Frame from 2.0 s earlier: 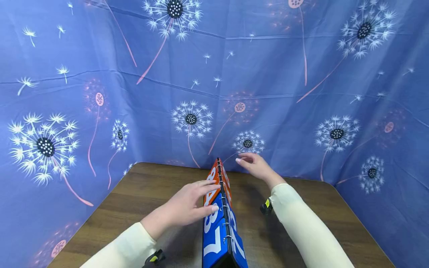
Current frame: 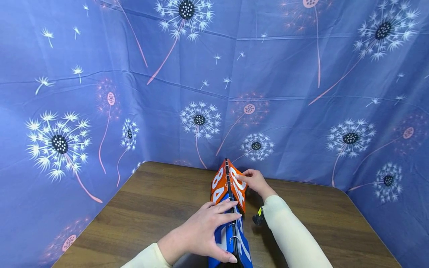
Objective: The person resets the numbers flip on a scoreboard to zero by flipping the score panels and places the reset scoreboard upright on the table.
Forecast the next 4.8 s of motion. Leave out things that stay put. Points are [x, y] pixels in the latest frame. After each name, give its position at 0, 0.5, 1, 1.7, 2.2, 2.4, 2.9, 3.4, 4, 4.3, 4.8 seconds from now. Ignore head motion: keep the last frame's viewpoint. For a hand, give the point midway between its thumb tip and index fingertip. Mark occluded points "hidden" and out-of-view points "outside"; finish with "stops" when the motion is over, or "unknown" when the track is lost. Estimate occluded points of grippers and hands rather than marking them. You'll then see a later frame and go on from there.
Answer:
orange score card 8/7: [237, 177] [241, 173] [244, 159] [239, 153] [227, 148] [227, 148] [224, 148] [208, 162] [214, 181] [217, 177] [217, 177]
right hand: [243, 178] [251, 171] [256, 150] [250, 143] [227, 141] [227, 143] [223, 150] [218, 163] [225, 176] [223, 176] [232, 155]

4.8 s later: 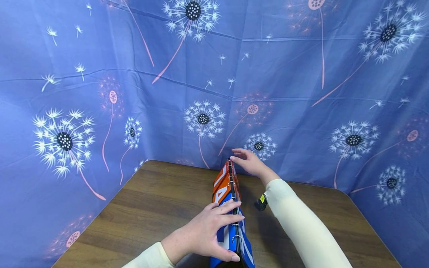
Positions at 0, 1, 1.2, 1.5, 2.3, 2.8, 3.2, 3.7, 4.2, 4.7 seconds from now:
orange score card 7/6: [235, 179] [234, 175] [234, 175] [234, 175] [235, 175] [236, 175] [237, 175] [241, 175] [246, 171] [246, 158]
right hand: [235, 155] [239, 179] [239, 179] [239, 180] [240, 180] [242, 180] [244, 179] [248, 177] [257, 164] [259, 146]

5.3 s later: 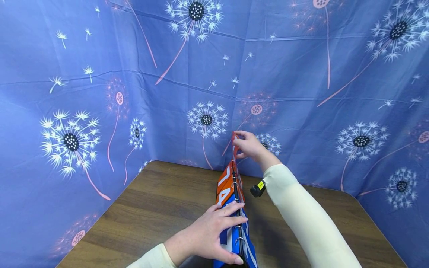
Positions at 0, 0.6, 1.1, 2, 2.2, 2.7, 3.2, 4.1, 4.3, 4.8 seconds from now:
orange score card 7/6: [235, 147] [225, 154] [214, 162] [220, 181] [224, 178] stops
right hand: [237, 136] [224, 151] [225, 165] [230, 176] [230, 176] [235, 157] [245, 174] [245, 181] [245, 181] [250, 181]

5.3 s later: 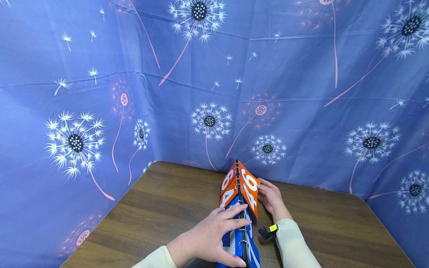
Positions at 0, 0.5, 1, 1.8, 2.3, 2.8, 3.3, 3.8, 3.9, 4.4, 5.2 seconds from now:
orange score card 6/5: [249, 179] [250, 180] [255, 175] [253, 157] [232, 149] [216, 159] [215, 172] [226, 183] [228, 179] stops
right hand: [262, 183] [263, 182] [272, 174] [258, 155] [236, 152] [226, 165] [231, 175] [232, 180] [232, 181] [235, 161] [251, 179]

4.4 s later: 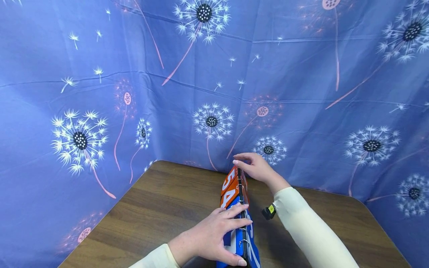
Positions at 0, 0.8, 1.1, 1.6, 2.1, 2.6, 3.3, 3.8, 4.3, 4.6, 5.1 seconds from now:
orange score card 5/4: [244, 181] [244, 181] [244, 178] [245, 178] [248, 179] [249, 180] [250, 180] [253, 180] [256, 176] [257, 171] [256, 160]
right hand: [237, 162] [252, 180] [249, 180] [251, 182] [259, 184] [260, 185] [262, 181] [266, 181] [274, 173] [277, 167] [267, 154]

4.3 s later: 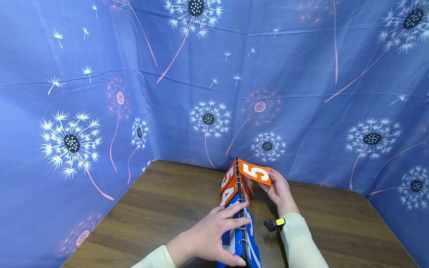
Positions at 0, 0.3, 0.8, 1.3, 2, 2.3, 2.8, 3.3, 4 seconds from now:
orange score card 5/4: [255, 173] [256, 168] [254, 157] [235, 149] [218, 174] [223, 183] [228, 178] stops
right hand: [274, 170] [275, 163] [265, 151] [234, 148] [232, 175] [234, 178] [228, 163] [249, 177] [250, 182]

